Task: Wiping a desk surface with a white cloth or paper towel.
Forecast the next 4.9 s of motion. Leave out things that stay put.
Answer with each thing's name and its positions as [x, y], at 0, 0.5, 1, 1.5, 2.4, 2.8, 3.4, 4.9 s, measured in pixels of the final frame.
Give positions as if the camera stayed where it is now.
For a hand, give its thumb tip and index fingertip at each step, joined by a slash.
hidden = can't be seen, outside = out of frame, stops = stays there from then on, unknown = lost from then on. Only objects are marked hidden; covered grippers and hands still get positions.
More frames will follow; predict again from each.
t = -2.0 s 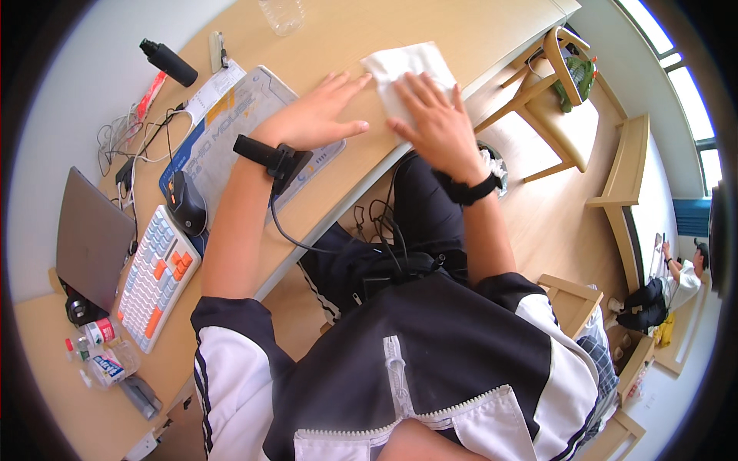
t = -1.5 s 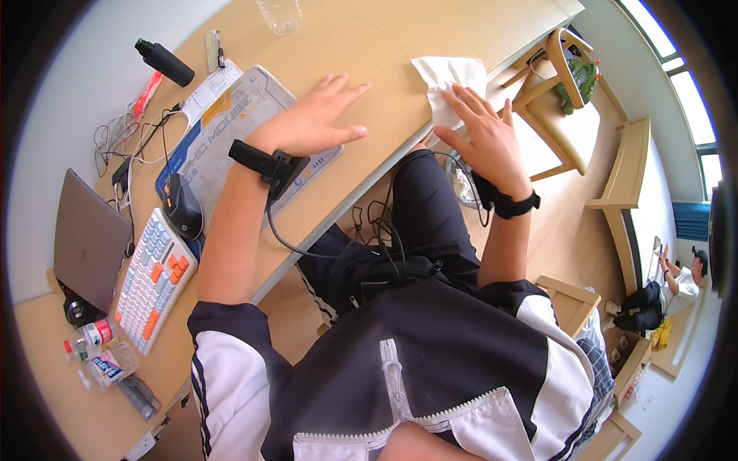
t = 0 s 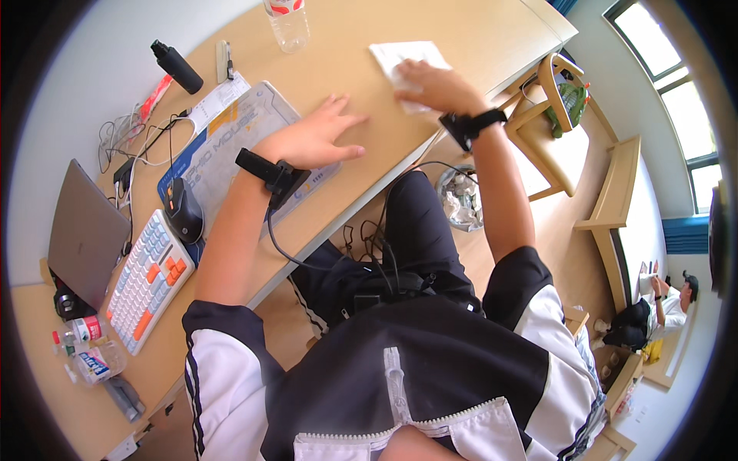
white paper towel: [413, 73] [448, 85] [446, 110] [418, 83] [357, 38] [377, 53] [401, 120] [445, 105]
right hand: [396, 92]/[398, 65] [436, 96]/[440, 72] [437, 139]/[440, 104] [406, 93]/[410, 70] [346, 57]/[345, 35] [370, 80]/[365, 47] [384, 175]/[386, 122] [432, 135]/[440, 102]

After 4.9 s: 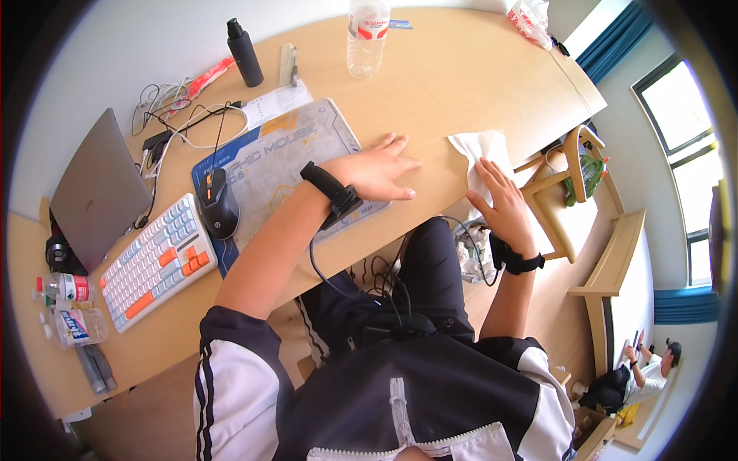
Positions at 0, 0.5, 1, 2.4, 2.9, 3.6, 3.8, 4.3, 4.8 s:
white paper towel: [484, 164] [473, 142] [484, 164] [441, 114] [422, 91] [420, 89] [437, 114] [500, 138] [478, 158]
right hand: [469, 189]/[480, 160] [456, 162]/[464, 140] [467, 164]/[478, 154] [417, 102]/[433, 103] [402, 77]/[416, 73] [406, 98]/[419, 74] [428, 128]/[431, 98] [486, 154]/[500, 126] [460, 177]/[476, 146]

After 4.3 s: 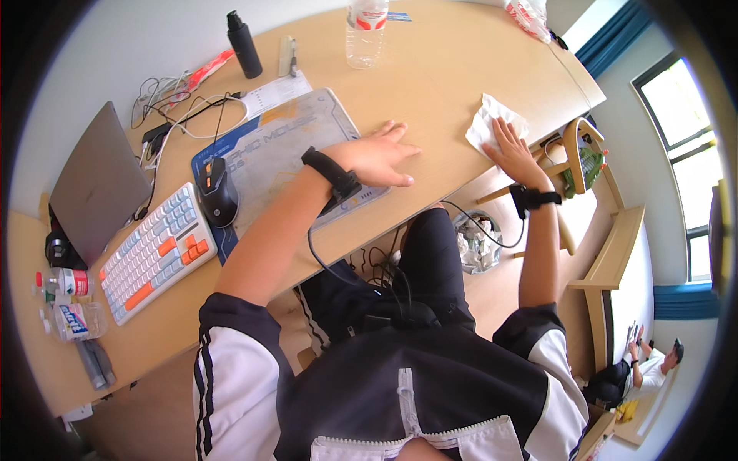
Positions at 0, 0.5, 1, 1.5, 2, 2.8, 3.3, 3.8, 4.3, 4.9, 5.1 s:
white paper towel: [496, 128] [475, 147] [445, 150] [461, 130] [496, 135] [487, 131] [494, 128] [447, 146] [465, 126] [483, 123] [456, 133]
right hand: [482, 144]/[496, 117] [457, 166]/[472, 136] [425, 172]/[445, 138] [439, 144]/[460, 119] [476, 141]/[496, 124] [466, 140]/[486, 122] [474, 133]/[493, 115] [424, 171]/[438, 135] [445, 139]/[464, 115] [465, 132]/[481, 112] [432, 157]/[448, 126]

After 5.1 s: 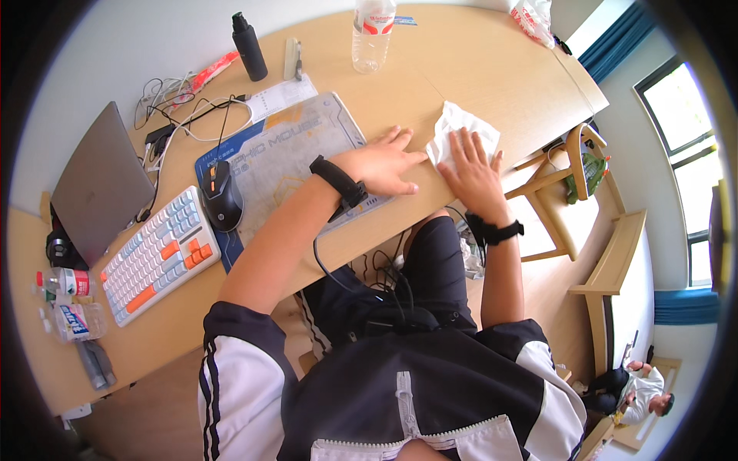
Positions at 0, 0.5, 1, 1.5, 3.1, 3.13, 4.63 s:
white paper towel: [464, 138] [460, 156] [468, 153] [475, 150] [498, 144] [497, 143] [468, 164]
right hand: [439, 162]/[455, 131] [453, 171]/[467, 135] unknown

